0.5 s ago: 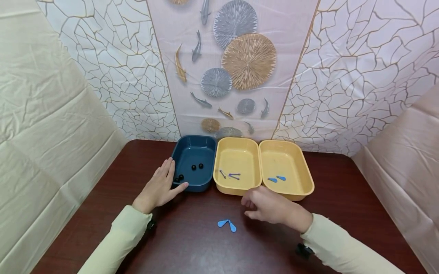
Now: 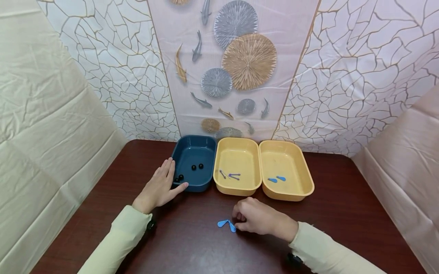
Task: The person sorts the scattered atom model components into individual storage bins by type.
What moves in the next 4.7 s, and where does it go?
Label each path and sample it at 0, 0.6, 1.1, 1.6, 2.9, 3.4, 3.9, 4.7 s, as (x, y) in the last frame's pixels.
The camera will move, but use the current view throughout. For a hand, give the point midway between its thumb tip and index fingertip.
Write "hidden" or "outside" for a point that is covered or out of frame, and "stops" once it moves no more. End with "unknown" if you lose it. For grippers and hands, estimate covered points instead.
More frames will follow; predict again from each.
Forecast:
blue teardrop-shaped model piece: (233, 227) (233, 223) (237, 223) (253, 211) (287, 178) (285, 180) stops
right hand: (239, 221) (238, 224) (245, 223) (261, 213) (291, 180) (289, 181) (288, 181) (268, 183)

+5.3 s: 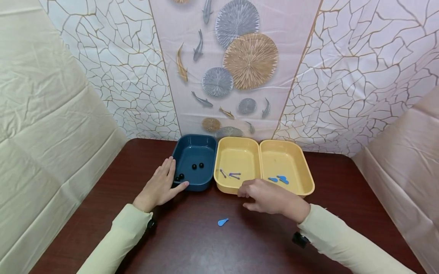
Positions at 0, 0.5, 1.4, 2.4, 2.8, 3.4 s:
blue teardrop-shaped model piece: (222, 222) (222, 222) (223, 221) (260, 194) (276, 179) hidden
right hand: (245, 201) (232, 215) (228, 220) (265, 195) (281, 182) unknown

